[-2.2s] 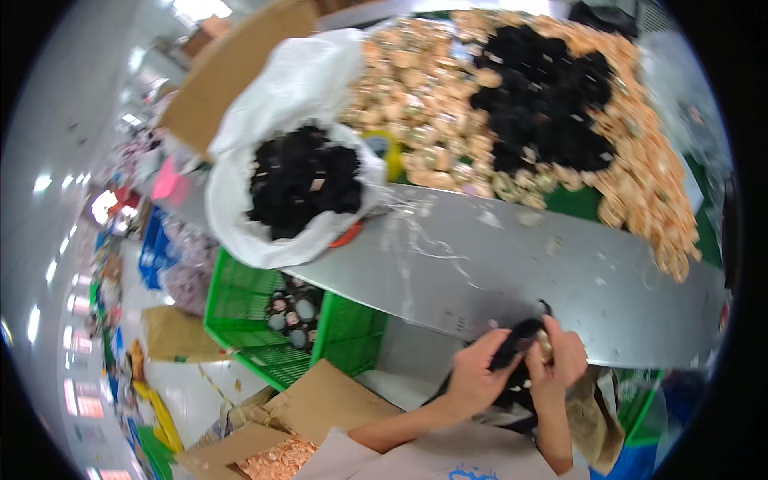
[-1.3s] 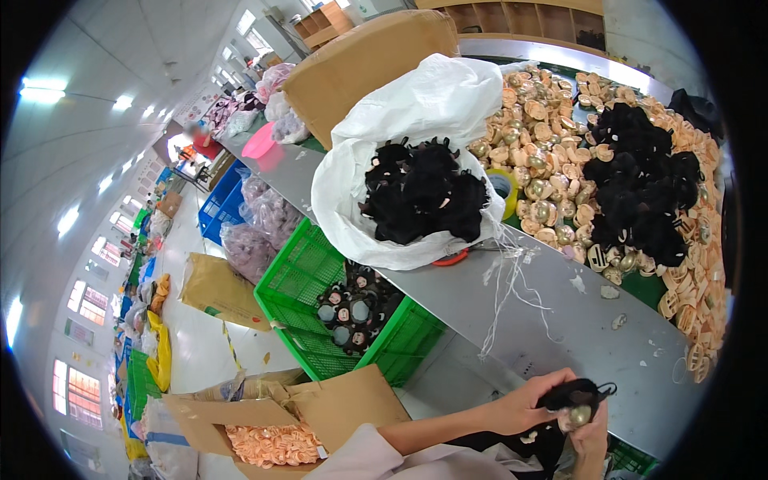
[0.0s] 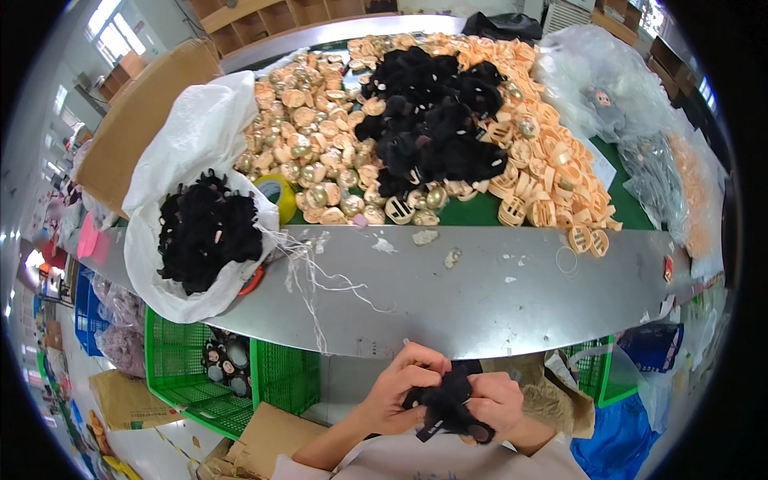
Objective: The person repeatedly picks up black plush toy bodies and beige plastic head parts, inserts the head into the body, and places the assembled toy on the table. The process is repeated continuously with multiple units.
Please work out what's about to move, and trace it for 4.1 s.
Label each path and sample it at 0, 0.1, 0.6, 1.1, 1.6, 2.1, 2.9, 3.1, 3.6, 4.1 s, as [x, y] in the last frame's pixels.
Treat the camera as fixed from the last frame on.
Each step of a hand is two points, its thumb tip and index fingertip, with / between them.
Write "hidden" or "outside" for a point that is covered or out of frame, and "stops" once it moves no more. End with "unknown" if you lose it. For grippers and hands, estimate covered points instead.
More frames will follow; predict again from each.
black plush toy body: [449, 404] [448, 401] [452, 384] [439, 415] [434, 393] [434, 393] [412, 388] [394, 392] [403, 378] [422, 370]
left hand: [436, 408]/[439, 382] [439, 406]/[437, 381] [435, 383]/[424, 352] [424, 408]/[437, 388] [441, 394]/[413, 382] [420, 392]/[429, 379] [398, 387]/[407, 379] [380, 388]/[388, 387] [399, 380]/[372, 364] [406, 383]/[398, 377]
right hand: [450, 420]/[464, 410] [447, 416]/[462, 406] [447, 407]/[458, 378] [448, 433]/[446, 413] [429, 412]/[443, 399] [434, 391]/[446, 377] [431, 382]/[423, 364] [405, 386]/[395, 364] [390, 406]/[411, 356] [417, 374]/[420, 331]

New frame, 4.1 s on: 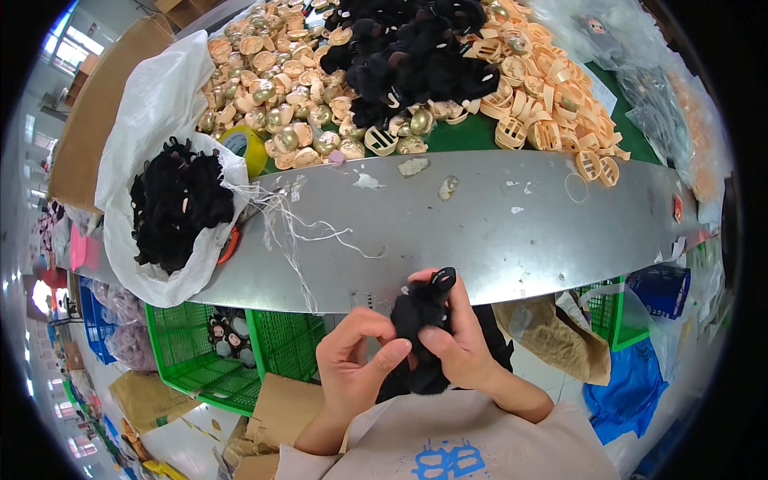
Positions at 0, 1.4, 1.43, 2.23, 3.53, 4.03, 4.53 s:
black plush toy body: [424, 326] [440, 351] [440, 351] [352, 300] [396, 338] [386, 315] [419, 305]
beige slotted plastic ring: [380, 140] [380, 140] [380, 140] [379, 145] hidden [417, 323] [438, 312]
left hand: [406, 344]/[395, 337] [425, 370]/[436, 322] [426, 369]/[434, 322] [348, 318]/[334, 294] [437, 334]/[403, 310] [401, 301]/[361, 287] [411, 318]/[403, 320]
right hand: [418, 331]/[416, 278] [455, 346]/[438, 366] [454, 345]/[437, 364] [400, 151]/[383, 135] [404, 302]/[407, 312] [404, 276]/[413, 298] [412, 315]/[453, 308]

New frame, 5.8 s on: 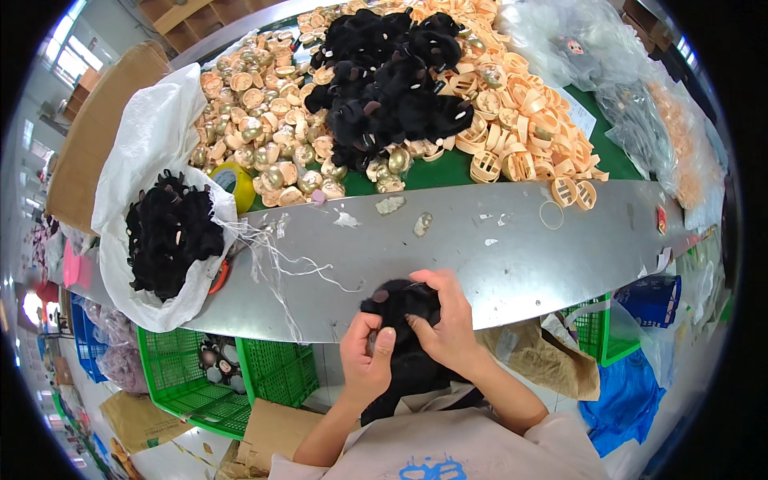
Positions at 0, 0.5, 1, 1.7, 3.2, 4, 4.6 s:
black plush toy body: [401, 314] [184, 260] [174, 237] hidden hidden hidden hidden
black plush toy body: hidden hidden hidden hidden [381, 291] [388, 350] [381, 371]
gold and beige plastic head part: hidden hidden hidden [454, 227] [453, 293] [445, 325] [438, 351]
left hand: [390, 331]/[383, 335] [161, 247]/[156, 246] [197, 251]/[170, 227] [318, 130]/[302, 95] [384, 311]/[366, 286] [391, 350]/[365, 342] [366, 379]/[388, 345]
right hand: [409, 315]/[416, 278] [418, 284]/[419, 262] [324, 197]/[336, 185] [445, 230]/[441, 220] [430, 299]/[428, 280] [418, 366]/[411, 353] [411, 353]/[408, 341]

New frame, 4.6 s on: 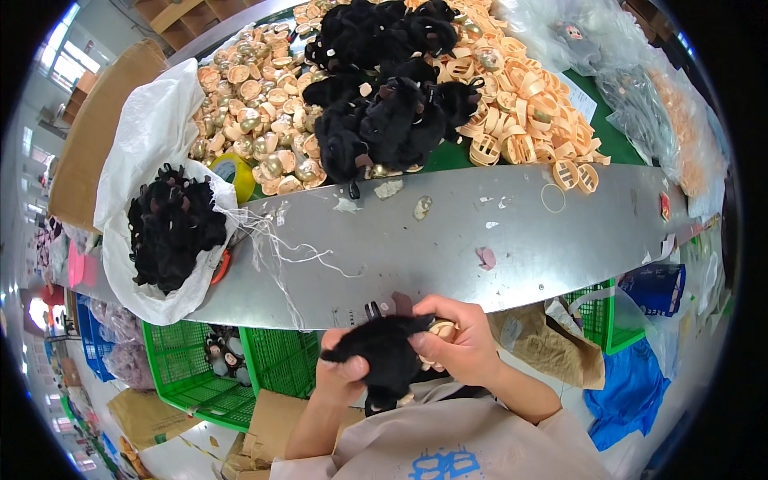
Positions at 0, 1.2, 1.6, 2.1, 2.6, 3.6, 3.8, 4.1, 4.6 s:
black plush toy body: [382, 356] [379, 348] [382, 342] [388, 345] [387, 350] [391, 351] [389, 351] [382, 354] [395, 337]
gold and beige plastic head part: [439, 336] [439, 314] [440, 332] [462, 338] [454, 339] [460, 336] [458, 340] [446, 350] [436, 335]
left hand: [365, 365]/[388, 331] [391, 355]/[380, 322] [400, 352]/[396, 325] [386, 337]/[389, 305] [377, 346]/[378, 320] [379, 349]/[380, 323] [380, 351]/[370, 321] [383, 360]/[370, 335] [402, 349]/[393, 329]
right hand: [412, 338]/[409, 325] [426, 317]/[423, 298] [421, 336]/[415, 304] [439, 338]/[438, 316] [432, 343]/[427, 324] [437, 338]/[430, 319] [436, 343]/[432, 323] [419, 345]/[431, 322] [408, 342]/[428, 308]

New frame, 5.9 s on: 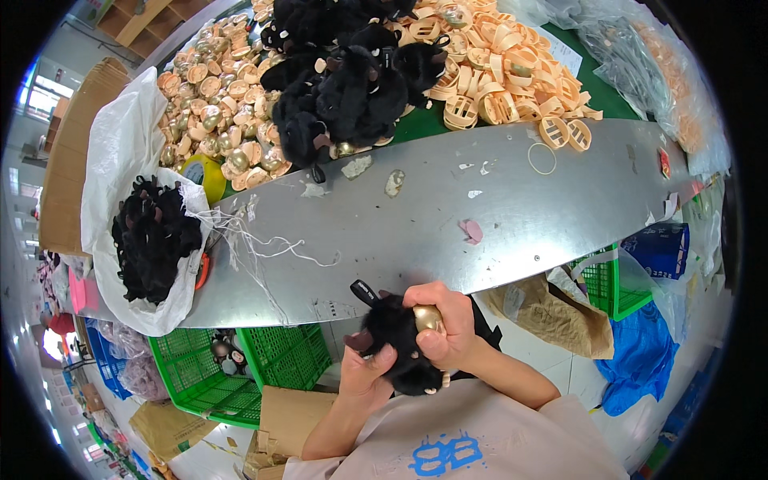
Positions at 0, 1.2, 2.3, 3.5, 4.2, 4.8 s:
black plush toy body: [398, 340] [379, 344] [418, 313] [411, 332] [406, 319] [375, 360]
gold and beige plastic head part: [427, 319] [414, 337] [442, 323] hidden hidden hidden
left hand: [384, 349]/[393, 309] [385, 344]/[373, 324] [426, 333]/[424, 304] [409, 346]/[400, 316] [410, 338]/[386, 323] [389, 363]/[354, 351]
right hand: [409, 334]/[404, 300] [393, 351]/[401, 306] [453, 349]/[420, 293] [397, 370]/[401, 331] [412, 313]/[425, 295] [396, 346]/[388, 339]

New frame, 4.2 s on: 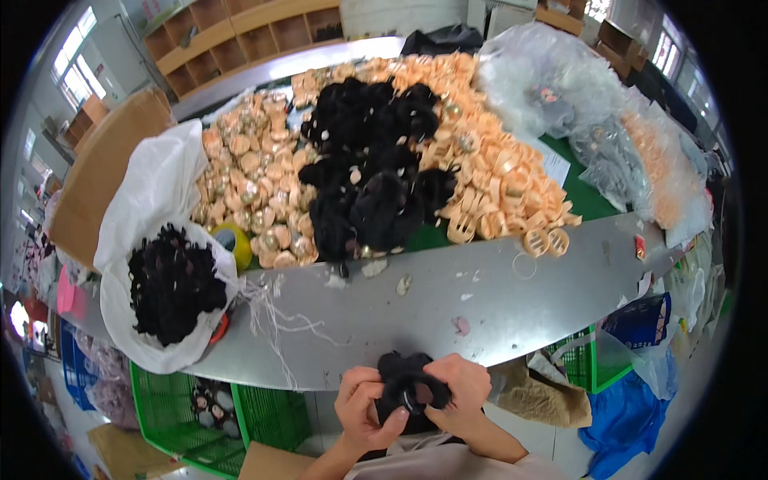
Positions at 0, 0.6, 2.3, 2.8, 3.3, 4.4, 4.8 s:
black plush toy body: [408, 389] [382, 418] [404, 396] [408, 409] [413, 419] [372, 376] [381, 389]
beige slotted plastic ring: hidden hidden hidden hidden hidden [496, 241] [412, 378]
left hand: [410, 404]/[391, 392] [392, 422]/[366, 410] [389, 411]/[379, 398] [387, 409]/[382, 407] [404, 433]/[414, 396] [364, 388]/[355, 364] [373, 398]/[373, 375]
right hand: [413, 385]/[426, 370] [399, 409]/[395, 401] [409, 377]/[403, 358] [406, 403]/[393, 368] [403, 389]/[376, 373] [496, 258]/[501, 254] [424, 380]/[406, 367]

